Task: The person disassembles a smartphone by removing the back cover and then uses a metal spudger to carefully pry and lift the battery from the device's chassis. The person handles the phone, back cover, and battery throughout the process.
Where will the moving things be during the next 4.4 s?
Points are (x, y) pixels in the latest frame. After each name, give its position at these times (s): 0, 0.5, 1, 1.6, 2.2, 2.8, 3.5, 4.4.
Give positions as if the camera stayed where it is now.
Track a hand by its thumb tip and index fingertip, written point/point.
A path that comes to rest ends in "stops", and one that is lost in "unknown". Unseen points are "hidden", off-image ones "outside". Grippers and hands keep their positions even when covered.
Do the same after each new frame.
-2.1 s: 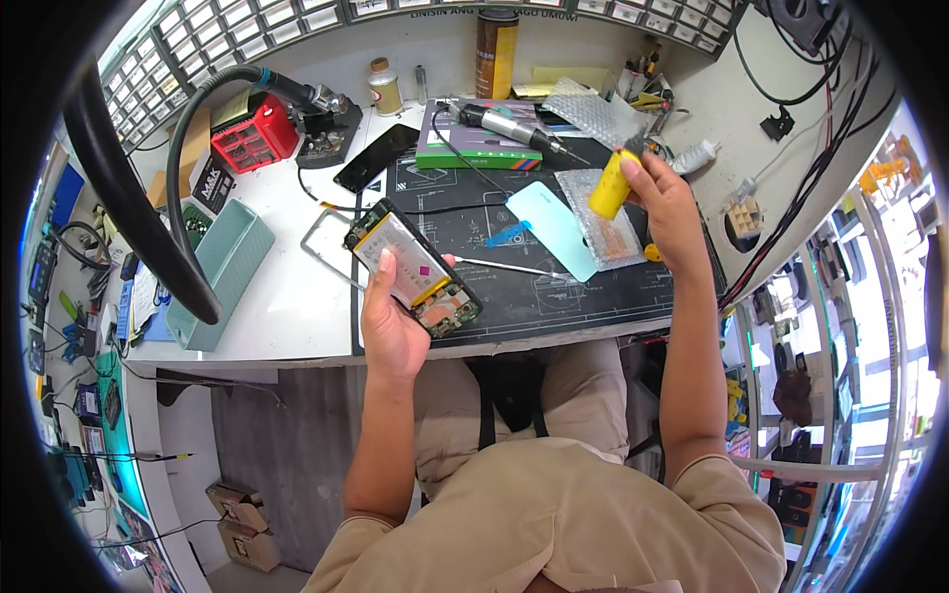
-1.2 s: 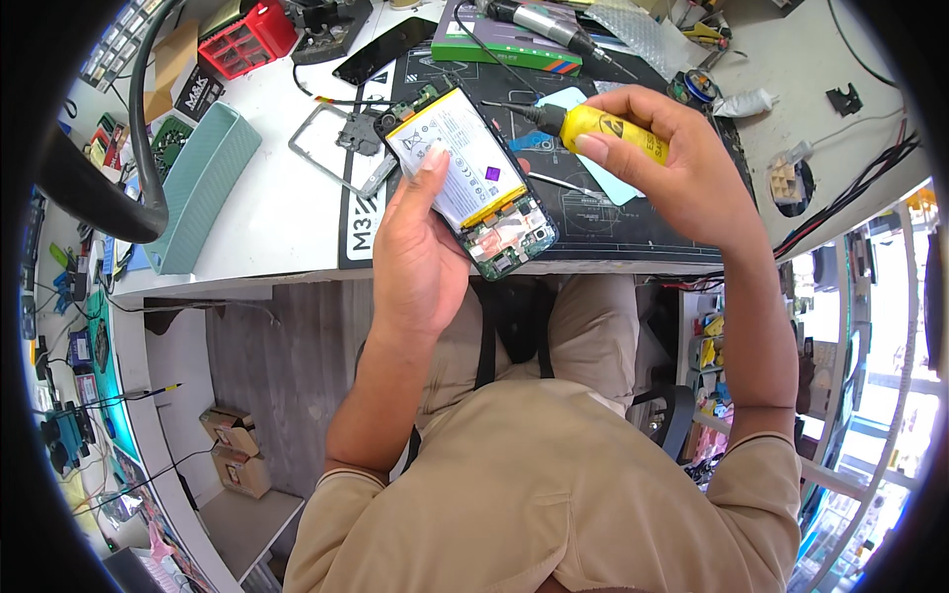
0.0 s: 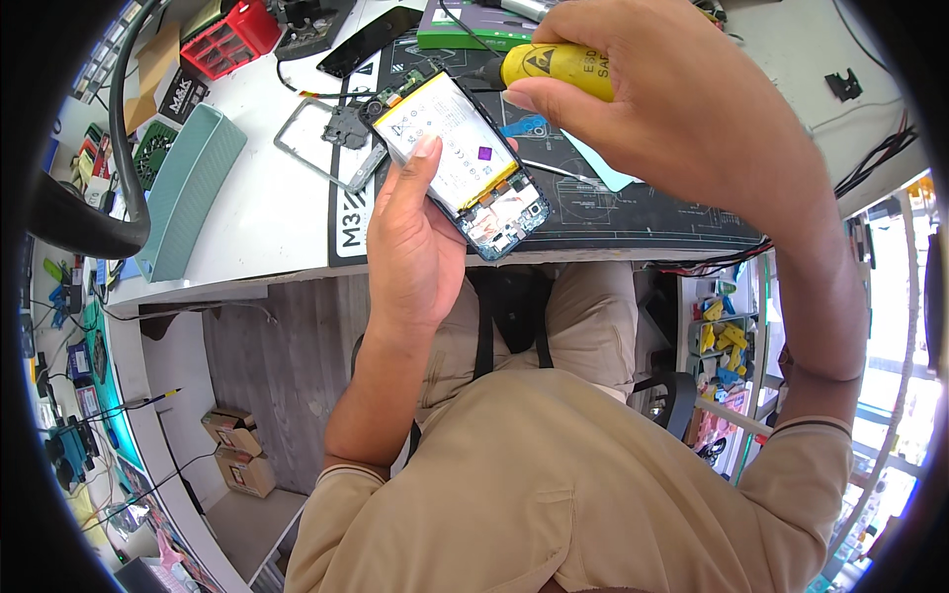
opened smartphone chassis: (455, 163) (448, 166) (458, 165) (457, 163) (461, 158) (443, 157) (422, 148) (431, 139)
silver phone battery with yellow edges: (445, 142) (438, 147) (448, 145) (447, 143) (451, 138) (430, 137) (408, 132) (419, 122)
yellow squeeze bottle with black nozzle: (558, 71) (549, 85) (579, 96) (626, 141) (656, 152) (764, 127) (680, 33) (642, 31)
left hand: (424, 137)/(458, 114) (421, 140)/(454, 121) (426, 137)/(462, 119) (422, 135)/(453, 115) (423, 133)/(455, 111) (408, 138)/(428, 100) (386, 129)/(406, 98) (397, 121)/(425, 91)
right hand: (528, 82)/(610, 94) (527, 82)/(615, 119) (556, 93)/(633, 124) (569, 155)/(596, 126) (593, 159)/(617, 128) (705, 126)/(679, 92) (625, 45)/(645, 28) (716, 13)/(716, 8)

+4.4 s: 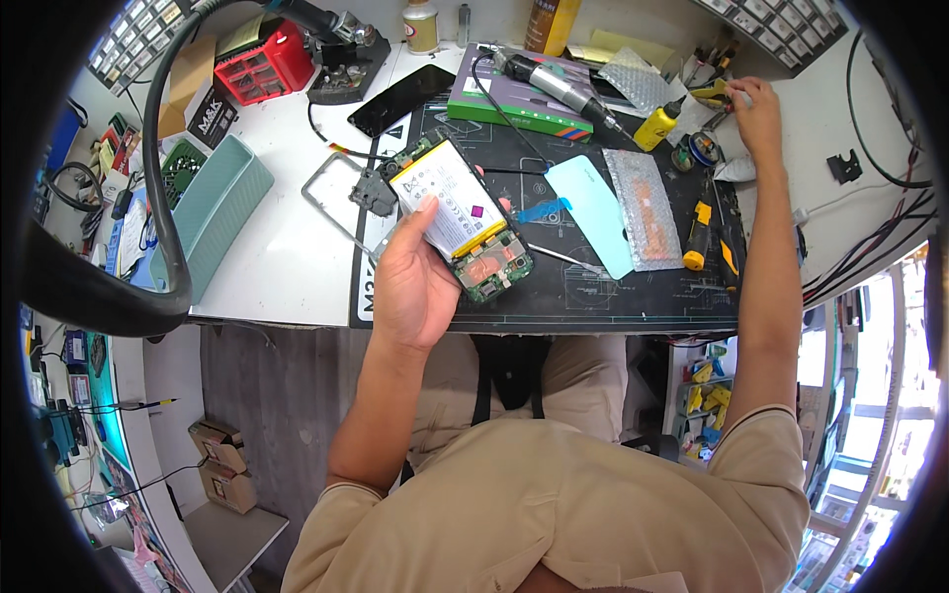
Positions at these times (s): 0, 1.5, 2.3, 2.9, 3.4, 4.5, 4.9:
opened smartphone chassis: (455, 216) (477, 234) (471, 243) (461, 237) (454, 230) (444, 226) (442, 233)
silver phone battery with yellow edges: (446, 199) (470, 219) (464, 231) (454, 222) (447, 213) (441, 217) (441, 227)
yellow plastic scraper: (715, 92) (619, 191) (572, 159) (557, 162) (555, 148) (579, 164) (585, 159)
left hand: (427, 197)/(453, 166) (453, 214)/(481, 182) (449, 231)/(473, 207) (446, 225)/(456, 201) (454, 207)/(461, 193) (447, 214)/(452, 189) (448, 233)/(447, 198)
right hand: (729, 88)/(730, 83) (638, 180)/(614, 138) (534, 167)/(529, 166) (496, 180)/(517, 188) (497, 169)/(501, 171) (501, 179)/(505, 169) (504, 176)/(501, 179)

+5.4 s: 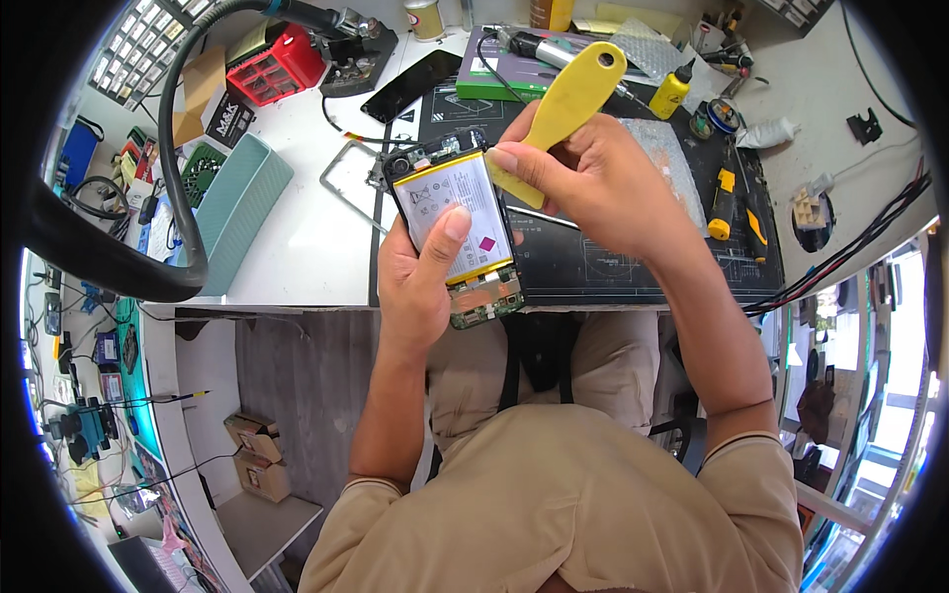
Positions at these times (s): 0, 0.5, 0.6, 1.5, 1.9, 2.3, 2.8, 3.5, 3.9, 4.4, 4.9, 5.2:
opened smartphone chassis: (454, 227) (463, 224) (462, 222) (449, 184) (456, 189) (453, 191) (448, 182) (434, 176) (423, 167) (451, 187) stops
silver phone battery with yellow edges: (452, 216) (458, 205) (457, 202) (445, 166) (453, 174) (447, 177) (443, 168) (432, 164) (425, 157) (448, 174) stops
yellow plastic scraper: (558, 116) (563, 106) (580, 106) (557, 172) (552, 101) (586, 119) (563, 116) (502, 191) (467, 228) (515, 135) (543, 105) (551, 111)
left hand: (457, 212)/(470, 191) (438, 190)/(476, 173) (431, 185)/(476, 163) (387, 164)/(450, 124) (364, 180)/(468, 124) (344, 193)/(460, 129) (358, 178)/(452, 122) (348, 186)/(434, 126) (354, 184)/(460, 135) (358, 187)/(451, 127) (347, 187)/(452, 121) (353, 194)/(456, 131)
right hand: (496, 155)/(504, 165) (508, 132)/(512, 157) (535, 118)/(521, 135) (498, 180)/(502, 153) (476, 131)/(482, 129) (494, 126)/(492, 129) (482, 147)/(481, 133) (450, 208)/(454, 181) (438, 202)/(440, 187) (473, 150)/(477, 129) (457, 143)/(467, 132) (458, 171)/(459, 154)

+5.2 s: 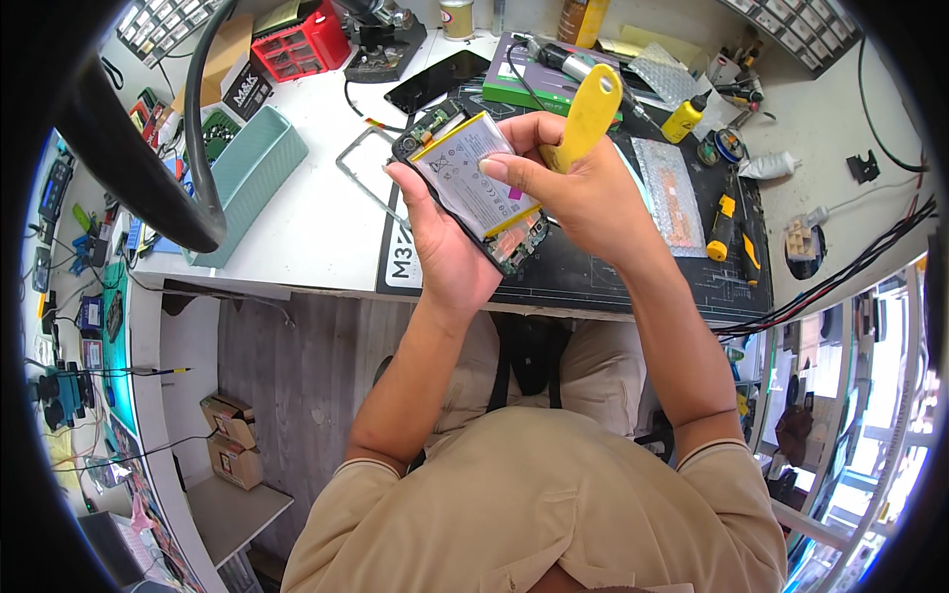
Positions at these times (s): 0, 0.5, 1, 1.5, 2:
opened smartphone chassis: (470, 185) (470, 200) (476, 195) (487, 231) (492, 244)
silver phone battery with yellow edges: (476, 173) (493, 156) (616, 103) (620, 176) (581, 198)
yellow plastic scraper: (583, 122) (596, 113) (678, 146) (715, 265) (725, 245)
left hand: (378, 175)/(487, 128) (379, 169)/(486, 120) (388, 170)/(473, 126) (399, 179)/(521, 154) (393, 194)/(514, 160)
right hand: (489, 166)/(488, 150) (509, 138)/(509, 131) (644, 113)/(631, 109) (645, 201)/(636, 186) (660, 197)/(650, 156)

